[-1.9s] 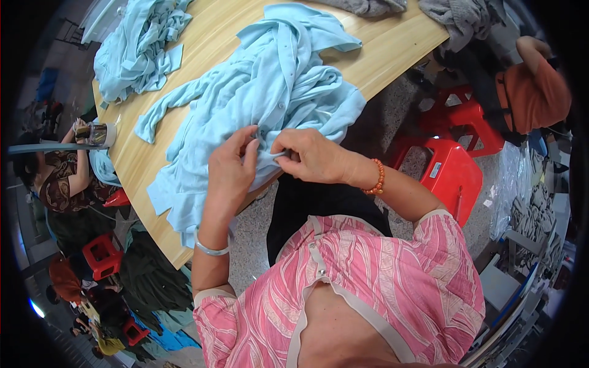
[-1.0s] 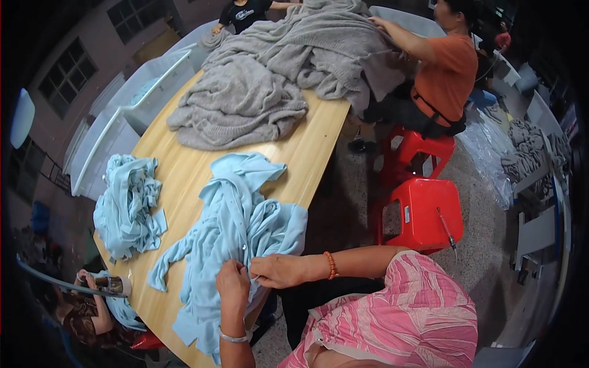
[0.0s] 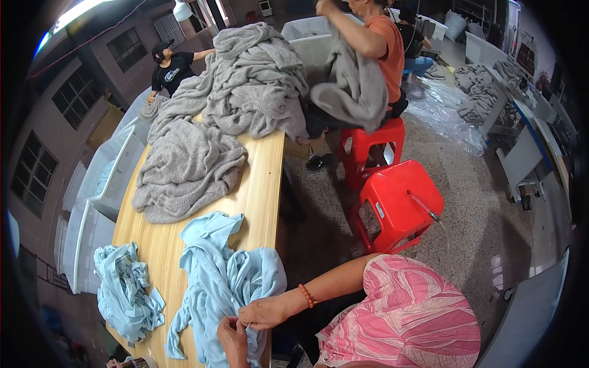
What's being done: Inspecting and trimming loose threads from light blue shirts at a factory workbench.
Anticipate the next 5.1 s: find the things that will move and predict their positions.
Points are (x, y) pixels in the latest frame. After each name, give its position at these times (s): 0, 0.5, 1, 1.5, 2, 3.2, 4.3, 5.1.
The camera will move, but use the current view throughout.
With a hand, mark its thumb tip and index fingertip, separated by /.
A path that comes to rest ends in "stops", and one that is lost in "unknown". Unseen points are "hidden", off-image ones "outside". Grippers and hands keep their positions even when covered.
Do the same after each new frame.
light blue buttoned shirt: (225, 290) (222, 292) (219, 298) (221, 304) (225, 310) (224, 311) (217, 298) (216, 299)
left hand: (242, 318)/(237, 321) (239, 323)/(241, 323) (243, 327)/(242, 324) (244, 325)/(245, 325) (240, 340)/(241, 339) (263, 331)/(258, 329) (241, 316)/(240, 314) (242, 318)/(240, 313)
right hand: (254, 328)/(250, 323) (252, 327)/(244, 320) (252, 326)/(251, 320) (255, 319)/(247, 318) (266, 318)/(266, 317) (252, 321)/(260, 322) (259, 324)/(255, 320) (262, 327)/(257, 324)

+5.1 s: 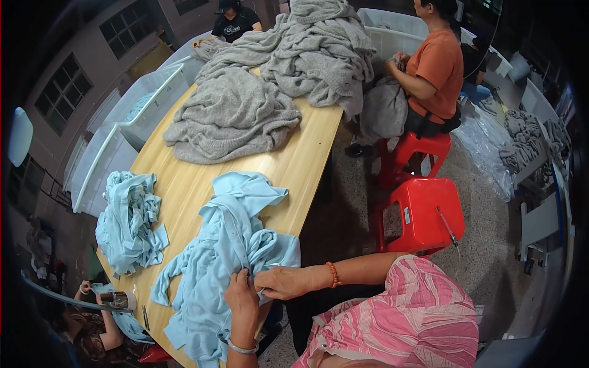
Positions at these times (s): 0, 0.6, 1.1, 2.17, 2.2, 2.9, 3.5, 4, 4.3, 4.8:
light blue buttoned shirt: (228, 253) (222, 253) (223, 254) (221, 265) (220, 265) (228, 261) (229, 259) (237, 254) stops
left hand: (248, 279)/(247, 274) (248, 276)/(247, 274) (248, 276)/(247, 277) (256, 285)/(256, 279) (255, 284)/(255, 280) (255, 288)/(254, 283) (255, 291)/(250, 284) (255, 293)/(250, 285) (254, 295)/(250, 289) (252, 290)/(250, 288)
right hand: (266, 294)/(263, 290) (266, 292)/(264, 289) (269, 292)/(266, 288) (263, 281)/(258, 276) (262, 280)/(257, 275) (266, 287)/(264, 282) (252, 200)/(248, 198) (270, 210)/(268, 201) (264, 215)/(264, 207) (284, 272)/(280, 262)

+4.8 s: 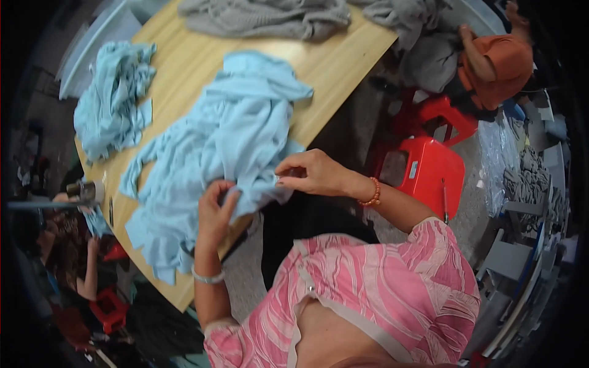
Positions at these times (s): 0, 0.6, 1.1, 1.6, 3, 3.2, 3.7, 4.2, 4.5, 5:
light blue buttoned shirt: (230, 147) (223, 157) (224, 155) (229, 154) (224, 154) (225, 152) (225, 150) (220, 141) (218, 142) (217, 145)
left hand: (236, 193)/(233, 190) (230, 191)/(231, 192) (228, 194)/(228, 194) (228, 192)/(228, 193) (258, 192)/(251, 187) (256, 195)/(250, 189) (249, 183)/(248, 178) (252, 171)/(251, 169) (252, 171)/(249, 173) (251, 177)/(247, 176)
right hand: (282, 181)/(278, 167) (261, 205)/(253, 191) (263, 215)/(262, 214) (297, 151)/(298, 145) (262, 184)/(264, 185) (264, 187)/(262, 179) stops

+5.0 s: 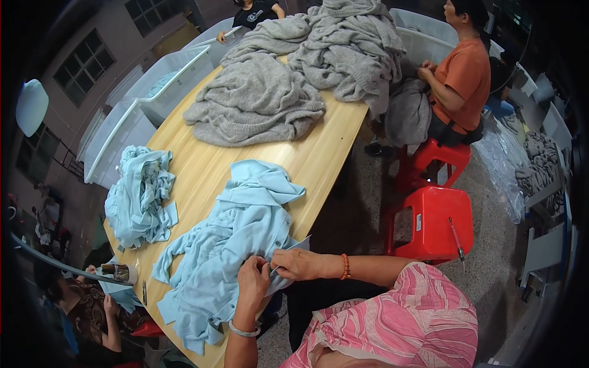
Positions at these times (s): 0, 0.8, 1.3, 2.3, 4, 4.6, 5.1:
light blue buttoned shirt: (235, 241) (223, 251) (221, 269) (218, 267) (228, 262) stops
left hand: (266, 264)/(263, 263) (276, 261)/(276, 261) (278, 259)/(275, 256) (278, 256)/(275, 255) (292, 246)/(288, 246) (289, 238)/(291, 243) (294, 251)/(290, 245)
right hand: (278, 271)/(278, 266) (281, 264)/(274, 258) (285, 258)/(278, 255) (291, 252)/(289, 249) (302, 250)/(297, 246) (295, 244)/(290, 240) (299, 245)/(295, 241)

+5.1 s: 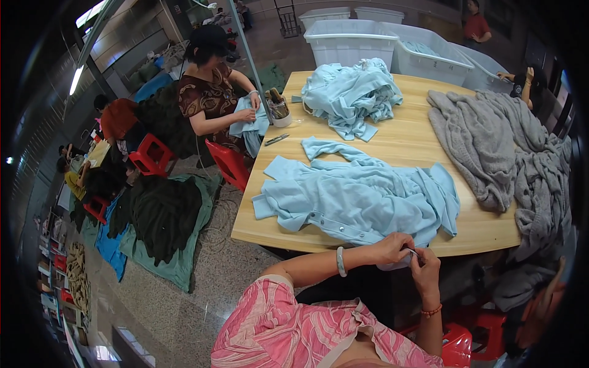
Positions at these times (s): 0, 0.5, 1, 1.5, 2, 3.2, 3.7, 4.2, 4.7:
light blue buttoned shirt: (366, 204) (384, 202) (396, 211) (400, 213) (400, 212) (381, 203) (363, 201) stops
left hand: (407, 254)/(409, 249) (398, 247)/(398, 247) (391, 244)/(397, 239) (401, 259)/(405, 256) (402, 257)/(402, 251) (413, 247)/(413, 246) (421, 256)/(421, 246) (427, 251)/(427, 247) (425, 250)/(423, 244)
right hand: (414, 255)/(415, 251) (403, 258)/(404, 254) (408, 268)/(410, 266) (413, 264)/(416, 259) (413, 257)/(409, 260) (416, 264)/(420, 260) (421, 260)/(423, 256) (423, 260)/(428, 259) (424, 261)/(427, 259)

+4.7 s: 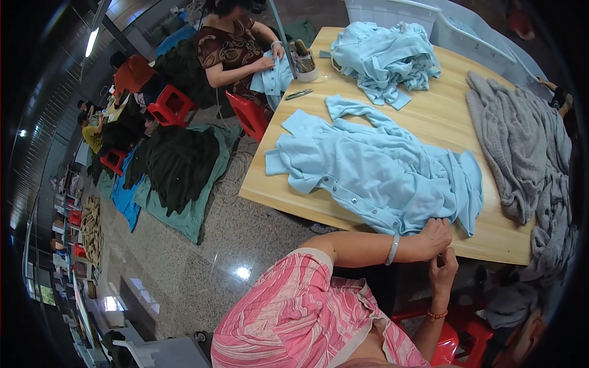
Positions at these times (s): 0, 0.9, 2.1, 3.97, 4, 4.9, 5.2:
light blue buttoned shirt: (382, 175) (401, 176) (411, 190) (417, 189) (417, 188) (414, 180) (411, 184)
left hand: (439, 241)/(438, 234) (436, 233)/(430, 232) (430, 234)/(431, 233) (431, 232)/(433, 231) (430, 233)/(432, 231) (428, 230)/(428, 230) (428, 229)/(428, 229)
right hand: (435, 254)/(439, 253) (431, 246)/(436, 243) (433, 245)/(437, 239) (432, 239)/(431, 235) stops

